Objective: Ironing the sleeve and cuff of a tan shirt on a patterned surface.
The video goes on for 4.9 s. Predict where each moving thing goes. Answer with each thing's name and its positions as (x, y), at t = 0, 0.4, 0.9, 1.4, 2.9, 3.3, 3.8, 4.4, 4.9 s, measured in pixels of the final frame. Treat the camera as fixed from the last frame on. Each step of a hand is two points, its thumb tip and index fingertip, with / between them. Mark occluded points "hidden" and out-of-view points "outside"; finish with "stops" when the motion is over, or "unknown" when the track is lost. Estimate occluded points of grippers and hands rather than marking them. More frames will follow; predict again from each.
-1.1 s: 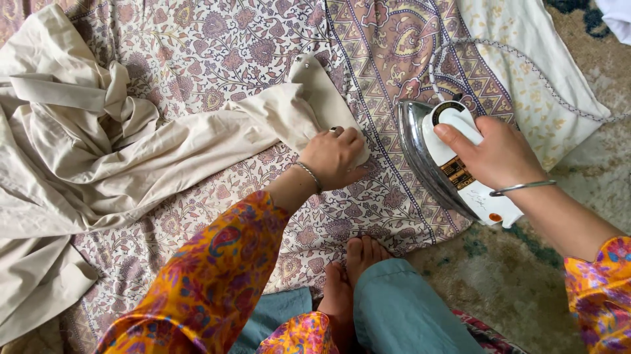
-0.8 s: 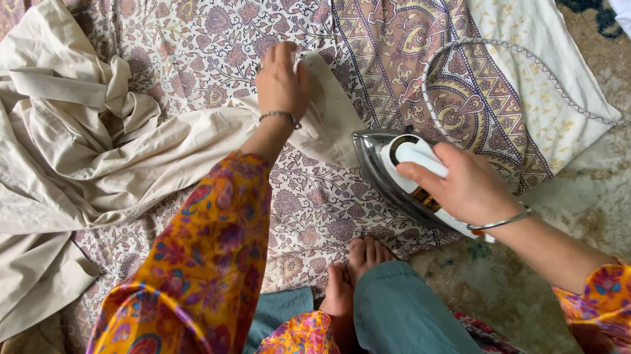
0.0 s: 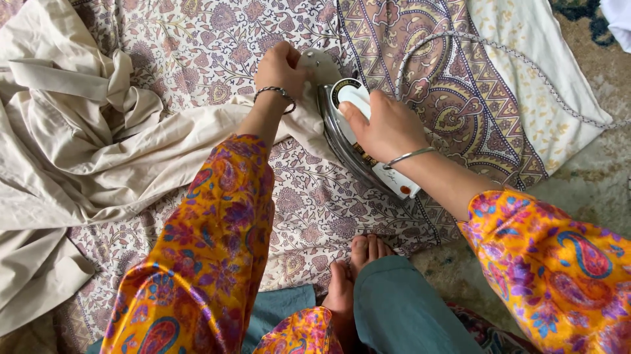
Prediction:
white and chrome clothes iron: (363, 138) (346, 117) (363, 148) (392, 178) (358, 144) (363, 135) (447, 83) (451, 3) (449, 16)
tan long-sleeved shirt: (113, 148) (107, 154) (85, 166) stops
left hand: (306, 70)/(297, 63) (281, 87)/(279, 85) (257, 183)/(250, 185) (256, 185)/(251, 186) stops
right hand: (344, 109)/(371, 110) (327, 86)/(355, 90) (343, 109)/(370, 110) (378, 143)/(406, 146) (328, 128)/(365, 110) (337, 124)/(369, 103) (437, 68)/(467, 50) (452, 20)/outside (442, 51)/(459, 33)

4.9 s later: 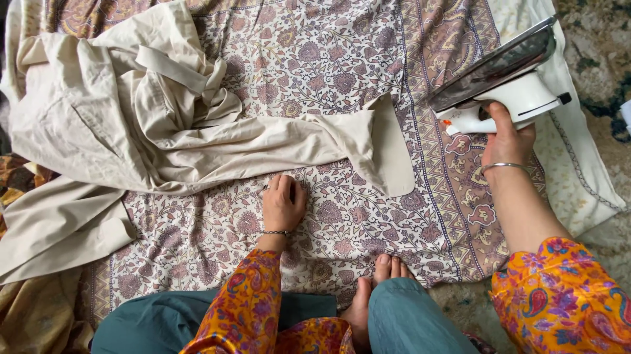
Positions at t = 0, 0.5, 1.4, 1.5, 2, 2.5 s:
left hand: (297, 184)/(293, 184) (243, 167)/(262, 178) (238, 175)/(246, 180) (234, 178)/(240, 181) (224, 183)/(230, 191) (232, 196)/(240, 205)
right hand: (490, 109)/(506, 98) (385, 180)/(389, 167) (425, 170)/(422, 177) (436, 170)/(432, 169) (449, 178)/(458, 171) (486, 158)/(475, 165)

